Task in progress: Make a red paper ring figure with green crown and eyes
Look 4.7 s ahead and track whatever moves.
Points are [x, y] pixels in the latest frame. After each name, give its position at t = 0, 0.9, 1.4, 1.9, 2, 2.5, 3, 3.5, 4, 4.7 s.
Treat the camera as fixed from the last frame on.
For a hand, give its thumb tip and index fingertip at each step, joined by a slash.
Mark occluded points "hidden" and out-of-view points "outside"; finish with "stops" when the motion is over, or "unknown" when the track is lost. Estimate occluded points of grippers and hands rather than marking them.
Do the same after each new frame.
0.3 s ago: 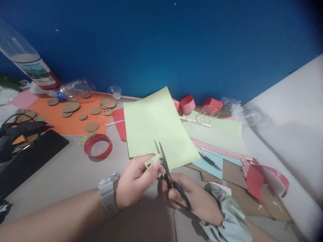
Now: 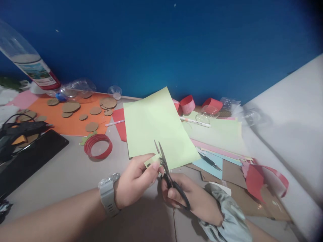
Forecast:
left hand: [160, 158]/[159, 176] [160, 159]/[151, 179] [159, 160]/[149, 180] [159, 160]/[148, 180] [158, 159]/[147, 180] [158, 160]/[147, 181] [159, 160]/[148, 180] [160, 159]/[148, 182] [161, 161]/[151, 179] [159, 160]/[150, 177]

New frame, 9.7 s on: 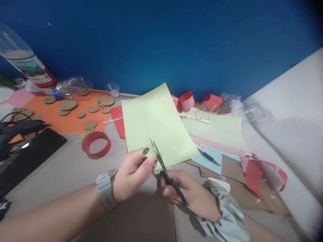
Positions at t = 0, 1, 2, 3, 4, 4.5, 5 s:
black-handled scissors: [166, 173] [166, 173] [168, 172] [164, 166] stops
small green paper piece with drawn eyes: [150, 154] [150, 151] [155, 150] [155, 147] stops
left hand: [155, 153]/[147, 173] [154, 150]/[146, 171] [158, 154]/[150, 171] [158, 153]/[154, 170] [158, 154]/[152, 170] stops
right hand: [162, 189]/[168, 194] [161, 189]/[168, 194] [162, 187]/[167, 190] [163, 177]/[160, 183] [166, 177]/[163, 185] stops

